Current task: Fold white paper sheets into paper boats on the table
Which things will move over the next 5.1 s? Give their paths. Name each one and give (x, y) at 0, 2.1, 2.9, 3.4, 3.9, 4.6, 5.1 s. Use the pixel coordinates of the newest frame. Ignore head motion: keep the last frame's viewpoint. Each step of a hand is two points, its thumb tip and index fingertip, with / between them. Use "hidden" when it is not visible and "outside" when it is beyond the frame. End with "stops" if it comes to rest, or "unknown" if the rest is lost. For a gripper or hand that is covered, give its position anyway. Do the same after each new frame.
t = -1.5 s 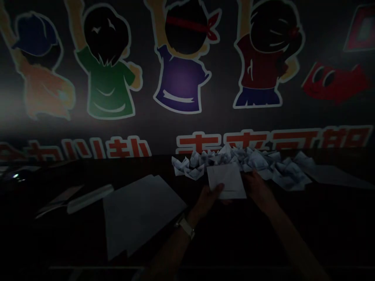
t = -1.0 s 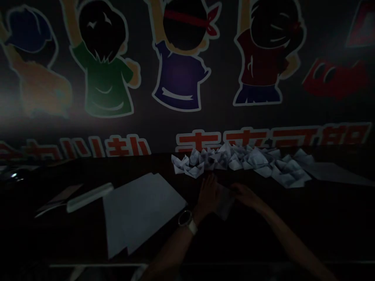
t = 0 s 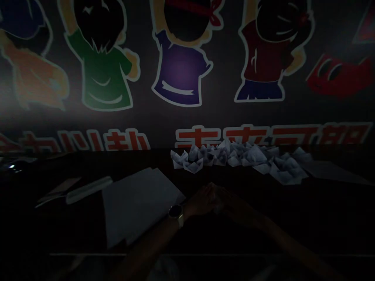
folded white paper: (217, 199) (217, 194) (217, 194) (214, 192) (213, 192) (215, 193) (215, 186)
right hand: (222, 210)/(217, 191) (223, 185)/(224, 188) (220, 187)/(221, 186) (219, 190)/(217, 192) (220, 185)/(219, 186) (222, 182)/(222, 183) (220, 182)/(220, 180)

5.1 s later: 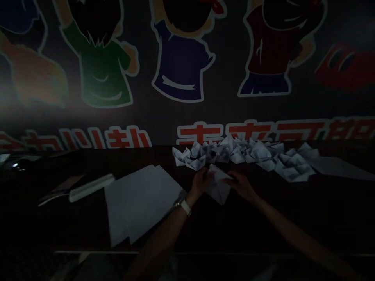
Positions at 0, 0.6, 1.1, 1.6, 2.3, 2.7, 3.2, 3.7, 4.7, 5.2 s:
left hand: (213, 173)/(210, 176) (211, 171)/(208, 176) (211, 170)/(207, 176) (212, 171)/(207, 175) (213, 173)/(211, 179) (215, 173)/(212, 179) (214, 172)/(211, 178) (213, 173)/(211, 178) (222, 180)/(222, 176) (212, 170)/(211, 172)
right hand: (224, 180)/(224, 177) (226, 176)/(225, 171) (227, 175)/(223, 174) (227, 175)/(224, 174) (222, 180)/(219, 177) (221, 181)/(219, 178) (223, 180)/(220, 178) (229, 173)/(226, 176) (225, 178)/(223, 179) (225, 178)/(224, 180)

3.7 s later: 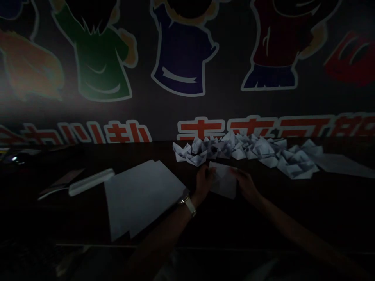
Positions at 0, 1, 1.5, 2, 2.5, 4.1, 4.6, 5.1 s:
folded white paper: (223, 180) (223, 178) (223, 178) (224, 178) (225, 178) (222, 168) (225, 174) (218, 183)
left hand: (214, 169)/(212, 174) (224, 176)/(223, 172) (214, 166)/(212, 168) (208, 165)/(210, 162) (217, 181)/(212, 184) (219, 172)/(220, 172) (222, 177)/(224, 176) (225, 174)/(224, 170)
right hand: (231, 170)/(227, 172) (227, 174)/(225, 175) (227, 174)/(225, 176) (227, 175)/(225, 175) (237, 166)/(230, 170) (231, 169)/(226, 161) (228, 171)/(226, 177) (222, 180)/(220, 186)

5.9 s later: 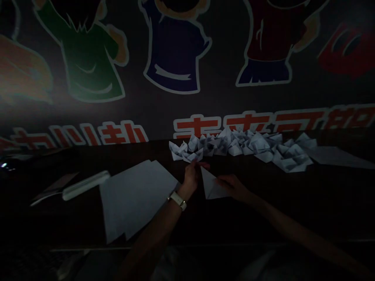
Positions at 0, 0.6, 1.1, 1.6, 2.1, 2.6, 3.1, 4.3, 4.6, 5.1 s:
folded white paper: (213, 186) (211, 177) (208, 172) (211, 163) (210, 164) (210, 167) (218, 179) (216, 181) stops
left hand: (197, 157)/(205, 164) (208, 163)/(212, 164) (206, 162)/(207, 161) (210, 165)/(208, 173) (210, 166)/(207, 173) (215, 171)/(211, 161) (217, 179)/(219, 165) (212, 184)/(217, 183) (213, 177)/(211, 179) (211, 174)/(210, 175)
right hand: (216, 180)/(221, 189) (217, 176)/(216, 184) (220, 174)/(217, 177) (225, 166)/(224, 176) (221, 174)/(224, 182) (215, 184)/(220, 186) (221, 176)/(217, 171) (225, 185)/(220, 187) (220, 178)/(221, 183) (220, 177)/(223, 180)

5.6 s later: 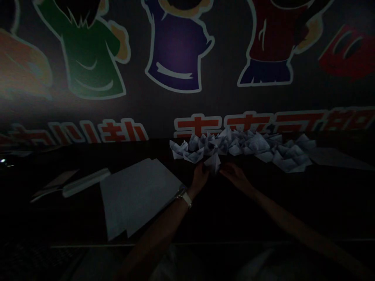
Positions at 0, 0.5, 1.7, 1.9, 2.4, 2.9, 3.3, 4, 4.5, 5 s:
folded white paper: (213, 164) (217, 167) (220, 166) (219, 170) (221, 167) (219, 173) (221, 178) (218, 174) (218, 170) (216, 170)
left hand: (210, 167)/(209, 166) (218, 171)/(211, 160) (215, 171)/(219, 162) (216, 172)/(219, 166) (217, 166)/(218, 173) (220, 174)/(214, 160) (219, 178)/(220, 169) (201, 168)/(206, 168) (198, 170)/(206, 167) (206, 170)/(210, 166)
right hand: (221, 171)/(223, 167) (227, 169)/(222, 164) (227, 169)/(223, 163) (225, 171)/(220, 167) (227, 167)/(224, 169) (223, 173)/(222, 160) (225, 172)/(222, 167) (235, 167)/(229, 167) (237, 172)/(226, 165) (228, 173)/(218, 165)

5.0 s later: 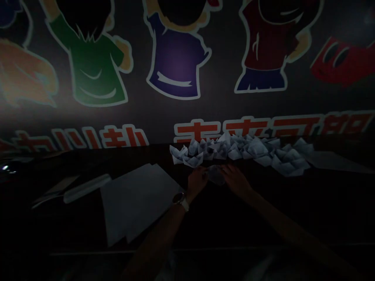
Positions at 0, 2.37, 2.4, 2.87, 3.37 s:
folded white paper: (216, 175) (220, 181) (220, 181) (219, 178) (218, 177)
left hand: (206, 175)/(209, 171) (214, 173)/(214, 179) (213, 173)/(213, 179) (208, 169)/(206, 162) (206, 174)/(205, 172)

